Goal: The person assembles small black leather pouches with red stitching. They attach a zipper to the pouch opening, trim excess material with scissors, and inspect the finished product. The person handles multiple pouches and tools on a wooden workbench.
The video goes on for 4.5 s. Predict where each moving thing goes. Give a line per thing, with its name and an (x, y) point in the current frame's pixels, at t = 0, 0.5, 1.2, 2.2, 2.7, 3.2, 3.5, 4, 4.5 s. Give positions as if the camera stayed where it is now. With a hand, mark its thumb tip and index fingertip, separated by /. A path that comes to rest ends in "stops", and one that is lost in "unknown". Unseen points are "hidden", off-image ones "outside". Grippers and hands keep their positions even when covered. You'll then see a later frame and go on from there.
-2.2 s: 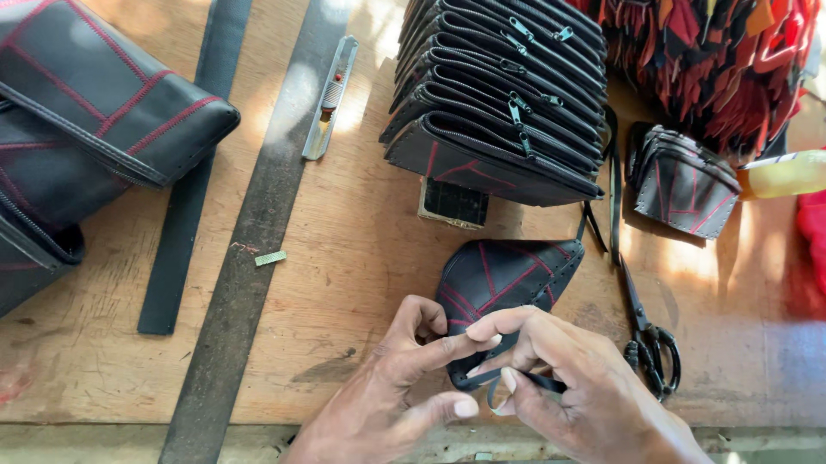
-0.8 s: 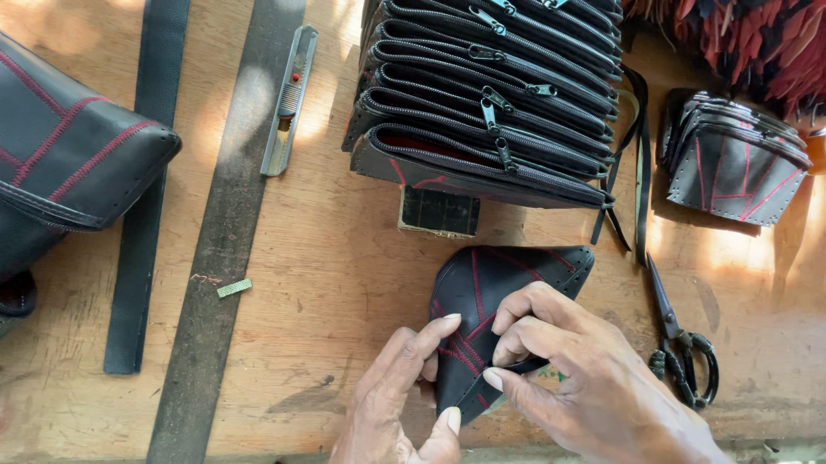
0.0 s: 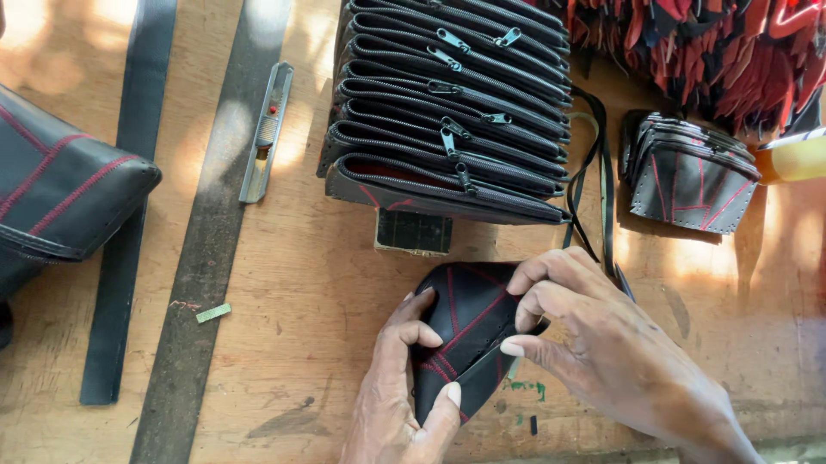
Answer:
black leather pouch with red stitching: (470, 329) (470, 329) (476, 334) (471, 361) (475, 368) (470, 382) (472, 382) (475, 379) (527, 362)
thin black leather strip: (493, 351) (491, 344) (507, 329) (510, 333) (511, 336) (520, 335) (519, 331) (516, 323) (563, 359)
left hand: (448, 389)/(435, 339) (442, 393)/(434, 339) (479, 350)/(456, 275) (468, 369)/(462, 295) (486, 363)/(478, 294) (496, 358)/(494, 306) (492, 358)/(497, 311) (493, 358)/(502, 309) (538, 439)/(547, 296)
right hand: (511, 350)/(533, 332) (507, 343)/(525, 328) (510, 341)/(525, 324) (531, 324)/(544, 305) (518, 338)/(532, 324) (540, 332)/(552, 321) (542, 323)/(546, 305) (521, 309)/(512, 305) (575, 362)/(576, 348)

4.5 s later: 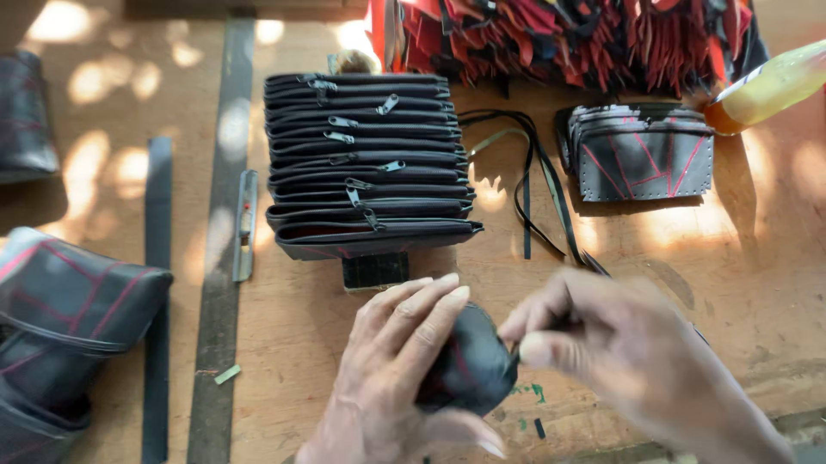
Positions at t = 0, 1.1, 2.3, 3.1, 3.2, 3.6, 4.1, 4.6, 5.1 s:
black leather pouch with red stitching: (465, 361) (459, 428) outside outside outside outside outside outside outside
thin black leather strip: (514, 353) outside outside outside outside outside outside outside outside
left hand: (495, 431)/(464, 299) outside/(497, 392) outside/(404, 436) outside/(408, 441) outside/(409, 444) outside/(399, 444) outside/(396, 448) outside/(394, 444) outside/(396, 444)
right hand: (522, 353)/(527, 341) outside outside outside outside outside/(504, 444) (467, 433)/(483, 425) (478, 459)/(505, 449) (460, 443)/(476, 438)

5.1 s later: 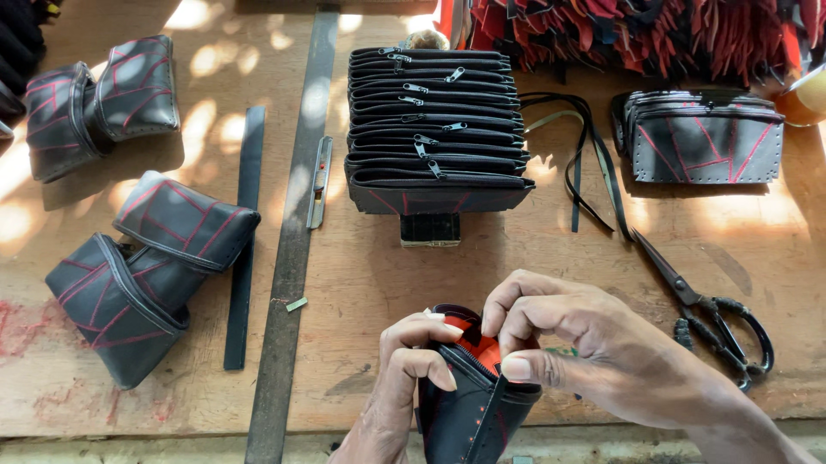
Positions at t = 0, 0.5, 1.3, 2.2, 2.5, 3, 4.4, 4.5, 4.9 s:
black leather pouch with red stitching: (470, 393) (472, 394) (476, 401) (467, 320) (503, 293) (524, 287) (566, 276) (568, 274) (573, 278)
black scissors: (697, 309) (697, 309) (697, 309) (697, 309) (697, 309) (697, 309) (563, 410) (566, 409) (583, 411)
left hand: (466, 446)/(444, 380) (469, 452)/(445, 381) (453, 441)/(434, 393) (440, 357)/(407, 305) (505, 334)/(488, 303) (552, 327)/(533, 293) (552, 312)/(558, 261) (552, 312)/(558, 260) (557, 311)/(566, 264)
right hand: (507, 370)/(520, 376) (514, 375)/(528, 382) (491, 373)/(490, 379) (562, 338)/(526, 278) (565, 284)/(543, 240) (569, 299)/(572, 263) (586, 419)/(589, 420) (590, 416)/(594, 418) (590, 427)/(609, 428)

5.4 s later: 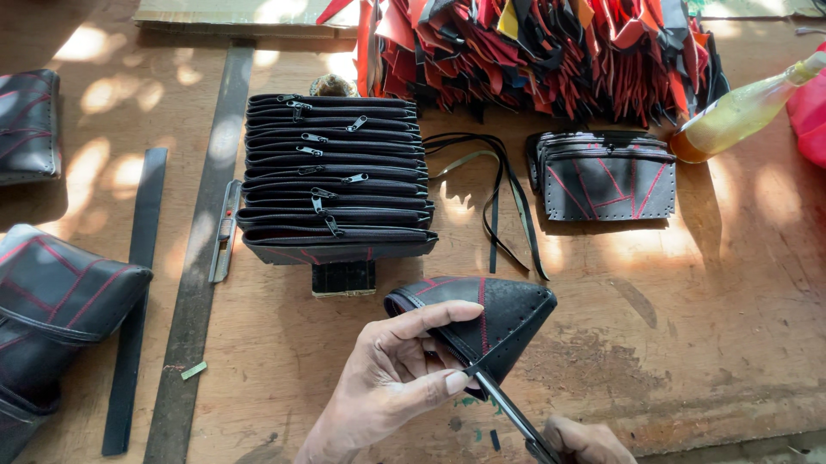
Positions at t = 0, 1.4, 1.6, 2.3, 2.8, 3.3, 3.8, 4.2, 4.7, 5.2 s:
black leather pouch with red stitching: (476, 327) (425, 350) (438, 348) (624, 425) (593, 438) (632, 395) (637, 392) (571, 365) (563, 370) (563, 372)
black scissors: (532, 438) (503, 304) stops
left hand: (463, 377)/(475, 311) (459, 393)/(505, 346) (447, 385)/(474, 336) (411, 405)/(435, 369) (409, 387)/(423, 353) (411, 395)/(430, 349) (420, 388)/(430, 339) (421, 394)/(432, 338) (425, 399)/(438, 342) (414, 402)/(437, 345)
right hand: (548, 435)/(571, 453) (536, 413)/(530, 382) (498, 389)/(486, 363) (534, 417)/(551, 391) (523, 427)/(535, 393) (566, 397)/(583, 366) (597, 432)/(590, 388) (581, 402)/(579, 390) (559, 408)/(541, 383) (576, 384)/(544, 341)

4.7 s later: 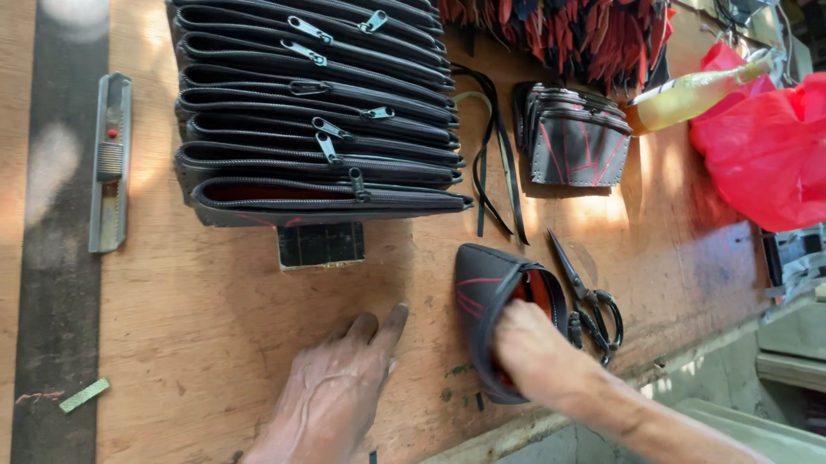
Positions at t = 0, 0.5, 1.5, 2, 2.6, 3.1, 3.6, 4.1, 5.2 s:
black leather pouch with red stitching: (503, 320) (505, 321) (511, 333) (505, 356) (534, 340) (578, 318) (580, 299) (516, 297) (502, 301)
left hand: (387, 365)/(398, 303) (373, 368)/(395, 305) (376, 368)/(402, 309) (378, 377)/(397, 304) (390, 366)/(397, 303) (380, 370)/(395, 305) (381, 367)/(395, 304) (374, 375)/(397, 303) (455, 390)/(459, 302)
right hand: (499, 354)/(483, 332) (512, 331)/(492, 295) (511, 359)/(494, 309) (522, 329)/(493, 293) (496, 329)/(502, 292) (521, 310)/(529, 269) (537, 338)/(536, 310) (521, 330)/(500, 292) (513, 380)/(509, 346)

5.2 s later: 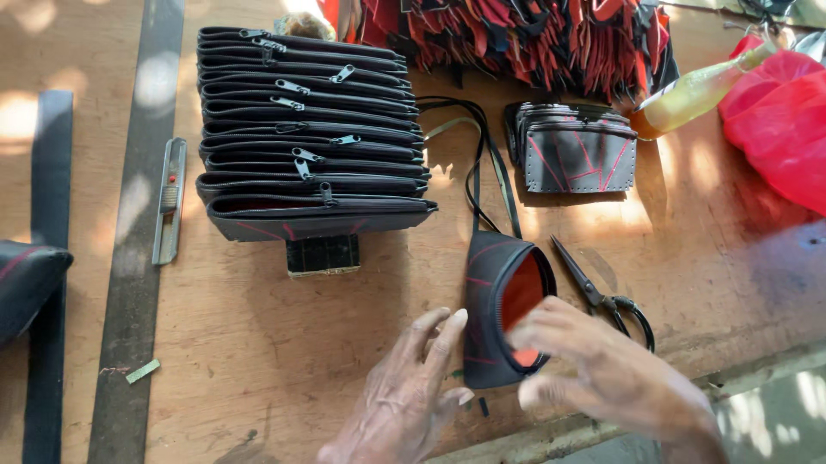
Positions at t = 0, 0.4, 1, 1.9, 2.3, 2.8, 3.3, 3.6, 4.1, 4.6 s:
black leather pouch with red stitching: (506, 309) (470, 306) (415, 331) (459, 345) (457, 340) (476, 339) (465, 345) (471, 334) (462, 318) (418, 343)
left hand: (466, 399)/(462, 312) (478, 383)/(491, 363) (448, 411)/(452, 360) (463, 403)/(441, 318) (452, 386)/(436, 293) (460, 378)/(457, 308) (459, 371)/(458, 297) (472, 358)/(467, 312) (475, 340)/(471, 319) (463, 348)/(428, 252)
right hand: (521, 388)/(515, 354) (527, 379)/(516, 364) (471, 390)/(467, 381) (464, 410)/(478, 314) (502, 400)/(474, 308) (504, 393)/(490, 305) (496, 385)/(482, 304) (504, 374)/(488, 309) (494, 347)/(490, 323) (433, 395)/(435, 346)

